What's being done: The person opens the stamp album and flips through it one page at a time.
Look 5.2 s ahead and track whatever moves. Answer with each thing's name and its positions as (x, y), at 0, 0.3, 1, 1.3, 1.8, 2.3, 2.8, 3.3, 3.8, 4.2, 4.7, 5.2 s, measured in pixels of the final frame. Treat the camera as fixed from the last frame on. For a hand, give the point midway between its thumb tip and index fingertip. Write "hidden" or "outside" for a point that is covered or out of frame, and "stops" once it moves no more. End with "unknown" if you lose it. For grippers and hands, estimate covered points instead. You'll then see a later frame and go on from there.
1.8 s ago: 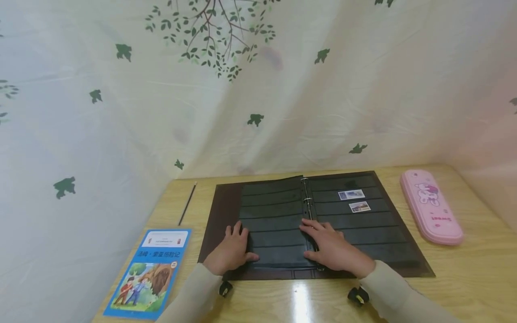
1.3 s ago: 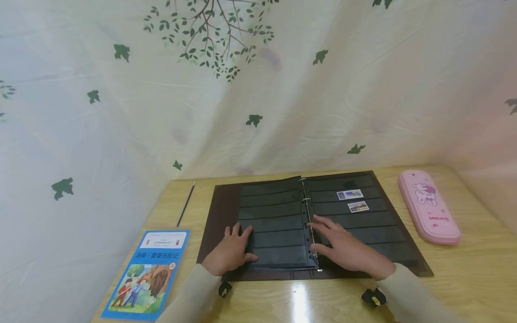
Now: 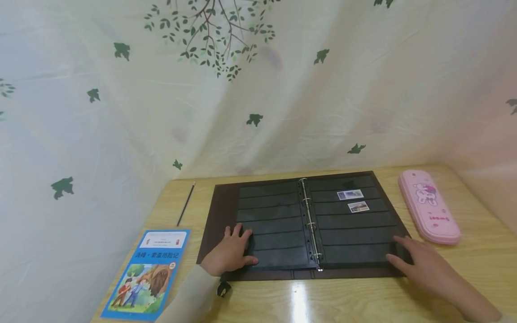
black album page with two landscape stamps: (355, 218) (355, 218) (353, 218) (348, 217) (339, 211) (328, 205) (316, 199) (307, 196) (291, 197) (276, 212) (281, 218) (284, 218)
right hand: (390, 246) (390, 245) (380, 236) (375, 232) (361, 235) (345, 229) (322, 221) (323, 210) (306, 227) (303, 244) (301, 249) (307, 237)

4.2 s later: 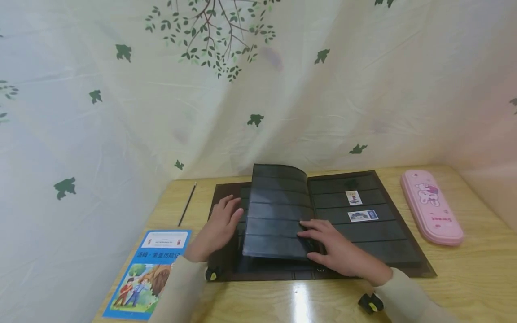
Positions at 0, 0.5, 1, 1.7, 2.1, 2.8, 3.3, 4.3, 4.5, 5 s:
black album page with two landscape stamps: (277, 213) (282, 218) (285, 218) (283, 219) (278, 221) (275, 225) stops
left hand: (245, 205) (264, 230) (267, 237) (263, 236) (253, 237) stops
right hand: (303, 245) (302, 250) (308, 238) (306, 236) (298, 241) (299, 238) (325, 225) (382, 240) (386, 241) (386, 242)

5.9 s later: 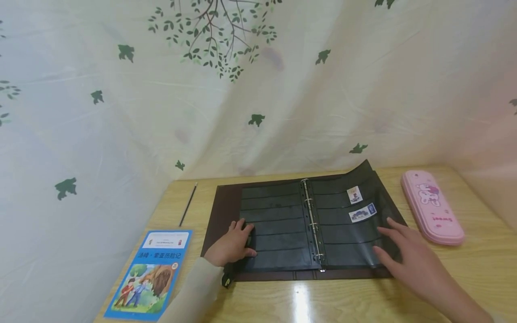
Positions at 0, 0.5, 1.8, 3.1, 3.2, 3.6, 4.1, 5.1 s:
black album page with white and blue stamps: (350, 217) (341, 216) (321, 202) (284, 202) (281, 209) (283, 218) stops
right hand: (375, 238) (363, 240) (337, 211) (308, 231) (306, 234) (304, 241) (309, 235) (306, 232)

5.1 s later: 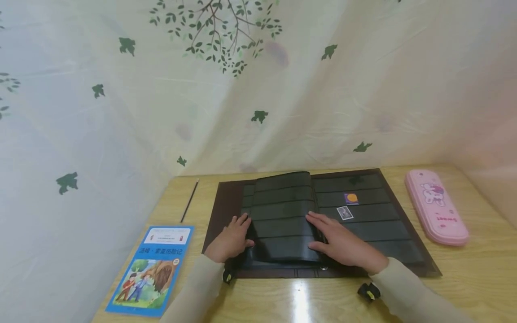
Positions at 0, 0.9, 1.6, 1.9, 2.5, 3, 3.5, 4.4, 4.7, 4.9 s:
black album page with orange and grey stamps: (361, 216) (361, 216) (361, 216) (360, 217) (357, 216) (347, 213) (334, 204) (325, 200) (317, 199) (307, 191)
left hand: (254, 231) (253, 235) (254, 237) (254, 237) (254, 237) (254, 237) (253, 238) (254, 237) (252, 231) (248, 218)
right hand: (308, 230) (308, 231) (376, 235) (391, 240) (393, 232) (381, 224) (354, 210) (342, 202) (328, 209) (319, 219)

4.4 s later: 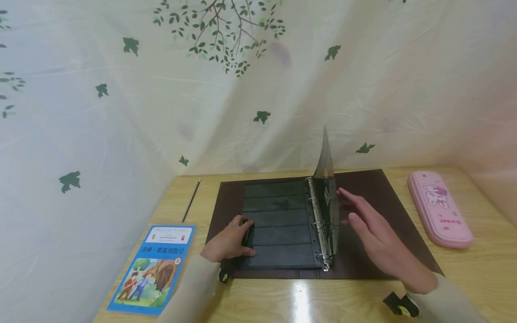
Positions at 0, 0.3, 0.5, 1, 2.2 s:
black album page with orange and grey stamps: (328, 200) (320, 200) (309, 191) (284, 211) (287, 218)
left hand: (256, 237) (254, 232) (250, 218) (246, 199) (261, 232)
right hand: (344, 203) (331, 209) (321, 219) (312, 234) (314, 232)

